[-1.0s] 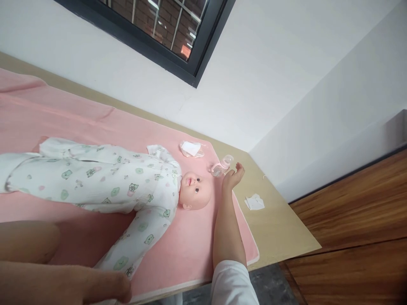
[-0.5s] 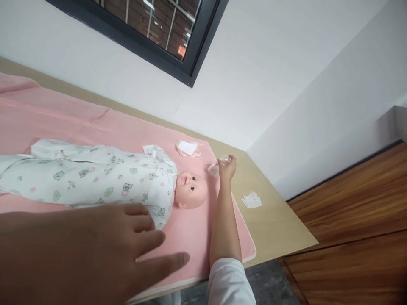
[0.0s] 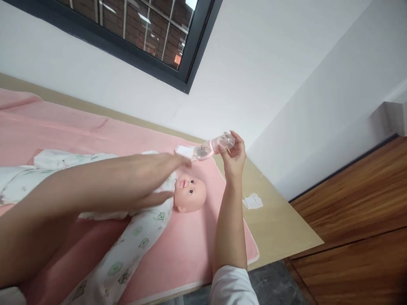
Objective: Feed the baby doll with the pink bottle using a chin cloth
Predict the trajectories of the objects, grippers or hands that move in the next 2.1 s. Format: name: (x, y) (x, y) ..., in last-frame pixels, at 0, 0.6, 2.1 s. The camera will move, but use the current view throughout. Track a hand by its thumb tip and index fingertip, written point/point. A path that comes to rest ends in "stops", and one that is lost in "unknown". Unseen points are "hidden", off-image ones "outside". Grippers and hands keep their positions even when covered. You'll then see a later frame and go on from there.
pink baby bottle with handles: (209, 149) (180, 152) (165, 159)
clear bottle cap: (227, 141) (202, 143) (188, 157)
left hand: (178, 179)/(188, 154) (178, 164)/(182, 118) (154, 165)/(176, 157)
right hand: (220, 145)/(230, 132) (190, 155)/(202, 124) (176, 169)/(180, 143)

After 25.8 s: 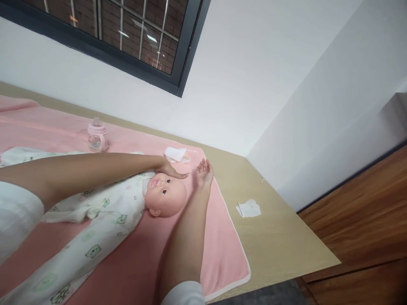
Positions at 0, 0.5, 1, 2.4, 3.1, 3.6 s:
white chin cloth: (175, 153) (175, 153) (175, 153) hidden (159, 148) (137, 155)
left hand: (190, 180)/(180, 183) (166, 158)/(168, 159) (137, 149)/(141, 150) (129, 140)/(129, 144) (142, 147)/(149, 134) (139, 158)/(141, 158)
right hand: (208, 163)/(206, 159) (191, 161)/(189, 158) (183, 160)/(183, 159) unknown

